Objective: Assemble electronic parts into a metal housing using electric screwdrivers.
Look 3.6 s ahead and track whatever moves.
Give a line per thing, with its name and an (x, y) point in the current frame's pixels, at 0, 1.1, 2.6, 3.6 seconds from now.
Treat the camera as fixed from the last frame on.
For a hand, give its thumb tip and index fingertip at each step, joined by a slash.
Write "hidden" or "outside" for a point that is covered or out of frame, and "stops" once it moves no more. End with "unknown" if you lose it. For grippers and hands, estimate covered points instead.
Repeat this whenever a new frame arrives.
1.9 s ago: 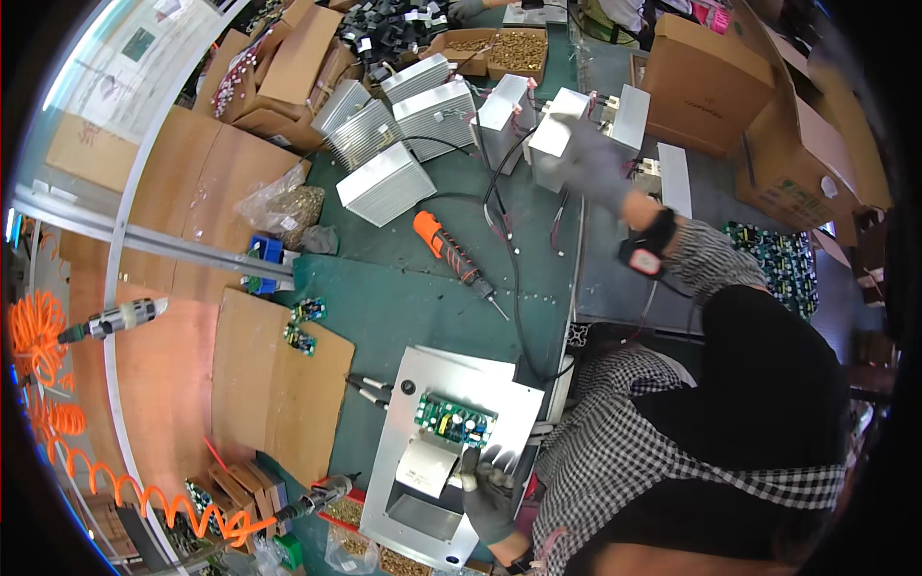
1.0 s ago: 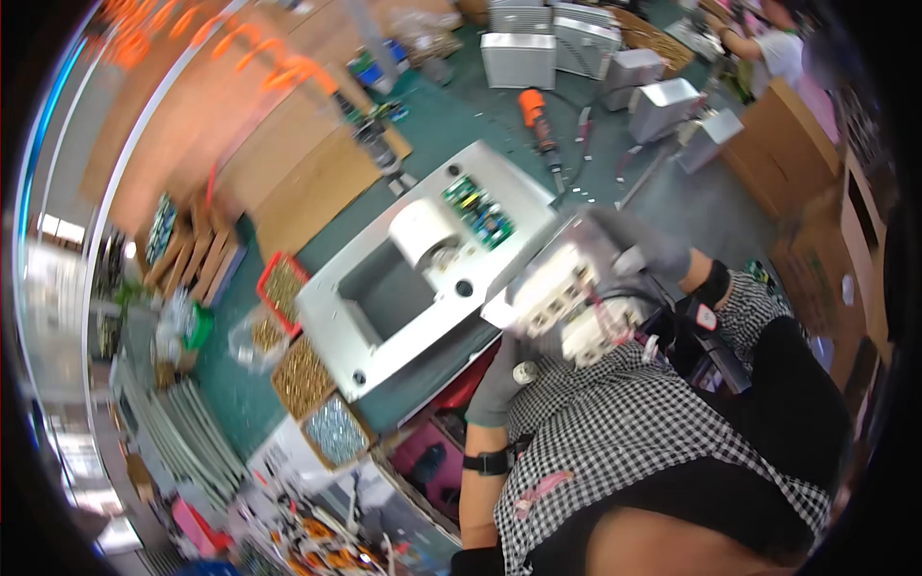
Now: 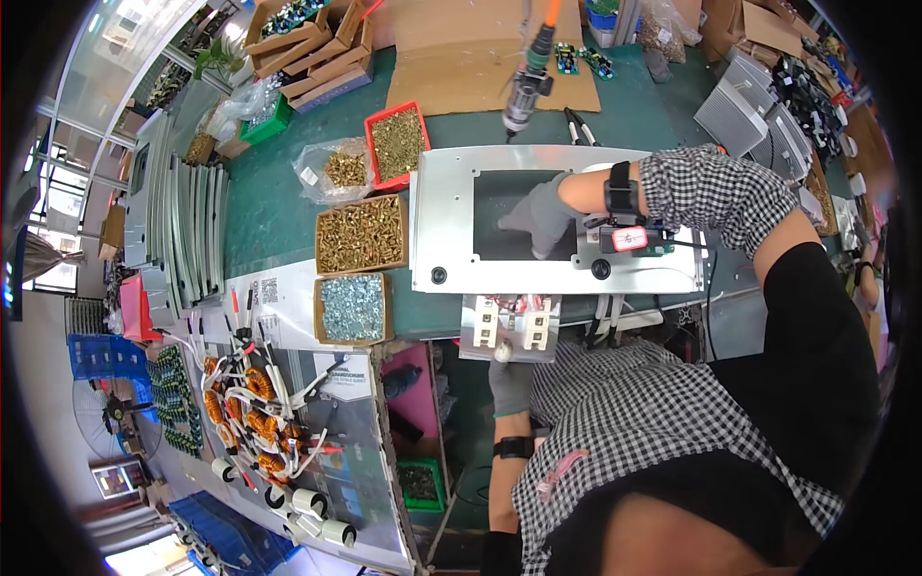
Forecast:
aluminium heat sink with white modules and wires: (510, 327) (527, 259) (530, 247) (530, 247)
pneumatic screwdriver with orange coiled hose: (527, 89) (527, 89) (793, 226) (759, 182)
left hand: (505, 351)/(506, 323) (515, 317)/(509, 325) (353, 185)/(352, 177) (484, 244)/(477, 240)
right hand: (539, 251)/(510, 226) (629, 127)/(618, 114) (708, 254)/(722, 182) (679, 242)/(679, 154)

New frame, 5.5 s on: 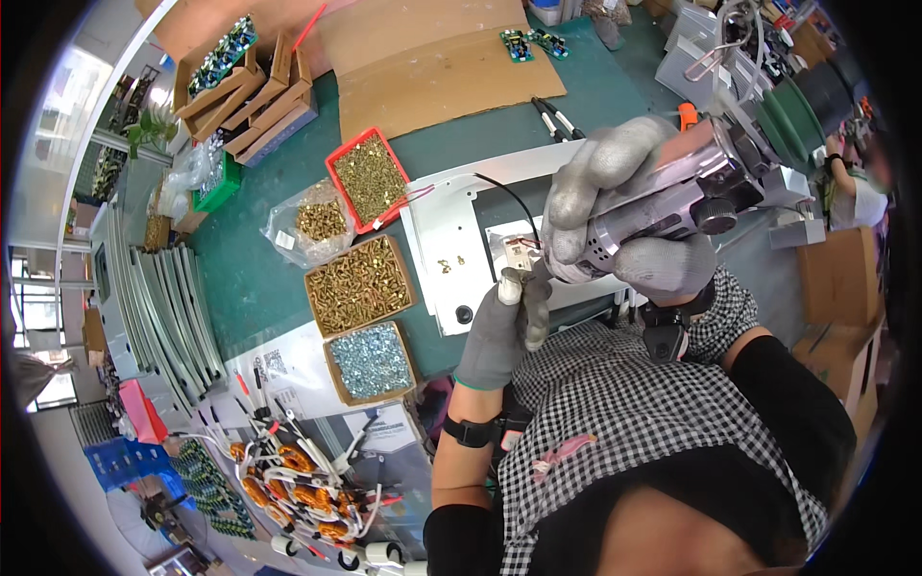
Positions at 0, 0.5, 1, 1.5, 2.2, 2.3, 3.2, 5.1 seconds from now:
aluminium heat sink with white modules and wires: (519, 251) (519, 251) (507, 265) (507, 255) (500, 256) (499, 257) (499, 264) (501, 267)
pneumatic screwdriver with orange coiled hose: (691, 180) (710, 196) (723, 161) (718, 140) (623, 105) (611, 107) (583, 125) (586, 149)
single brass screw: hidden (550, 294) (637, 256) (647, 227) hidden hidden hidden hidden
left hand: (503, 277)/(535, 297) (524, 292)/(562, 332) (514, 311)/(485, 309) (529, 311)/(524, 302) (535, 307)/(524, 300) (532, 306)/(523, 300) (526, 314)/(517, 306) (523, 318)/(519, 311)
right hand: (614, 267)/(597, 163) (660, 278)/(645, 196) (702, 210)/(681, 140) (711, 182)/(677, 119) (582, 148)/(574, 94) (571, 145)/(563, 98) (551, 166)/(543, 123) (553, 185)/(546, 146)

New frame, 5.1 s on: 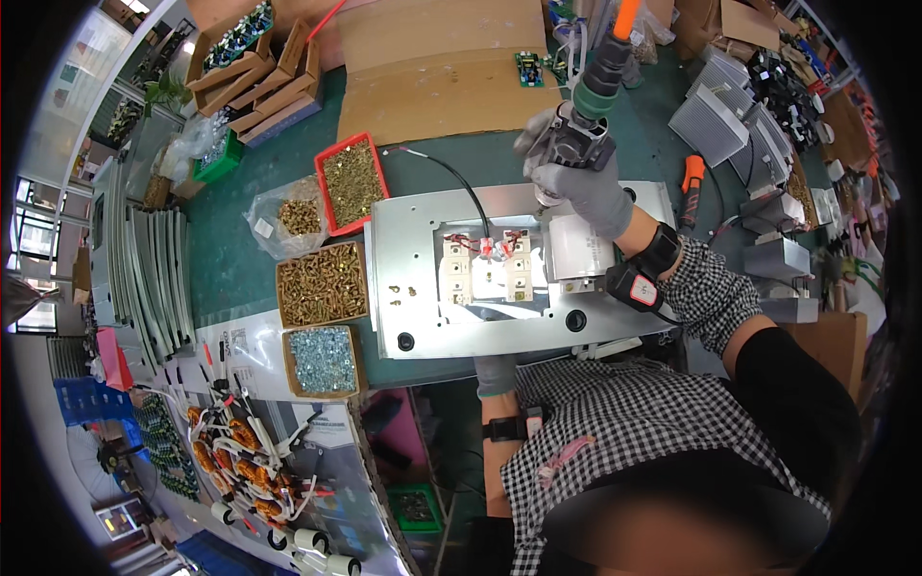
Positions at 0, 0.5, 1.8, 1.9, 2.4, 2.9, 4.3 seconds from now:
aluminium heat sink with white modules and wires: (488, 268) (490, 271) (446, 286) (446, 286) (446, 286) (469, 261) (494, 234)
pneumatic screwdriver with orange coiled hose: (581, 132) (585, 137) (608, 235) (569, 263) (488, 323) (520, 264) (482, 298)
single brass screw: hidden hidden (442, 296) (450, 326) (451, 346) (417, 347) hidden
left hand: (506, 325)/(503, 318) (506, 330)/(501, 321) (445, 302)/(434, 290) (438, 332)/(446, 315) (441, 348)/(453, 340) (491, 349)/(479, 335) (477, 316)/(479, 300)
right hand: (543, 169)/(537, 126) (540, 174)/(540, 128) (558, 308)/(511, 206) (520, 334)/(472, 231) (461, 389)/(401, 298) (465, 329)/(437, 272) (433, 344)/(425, 317)

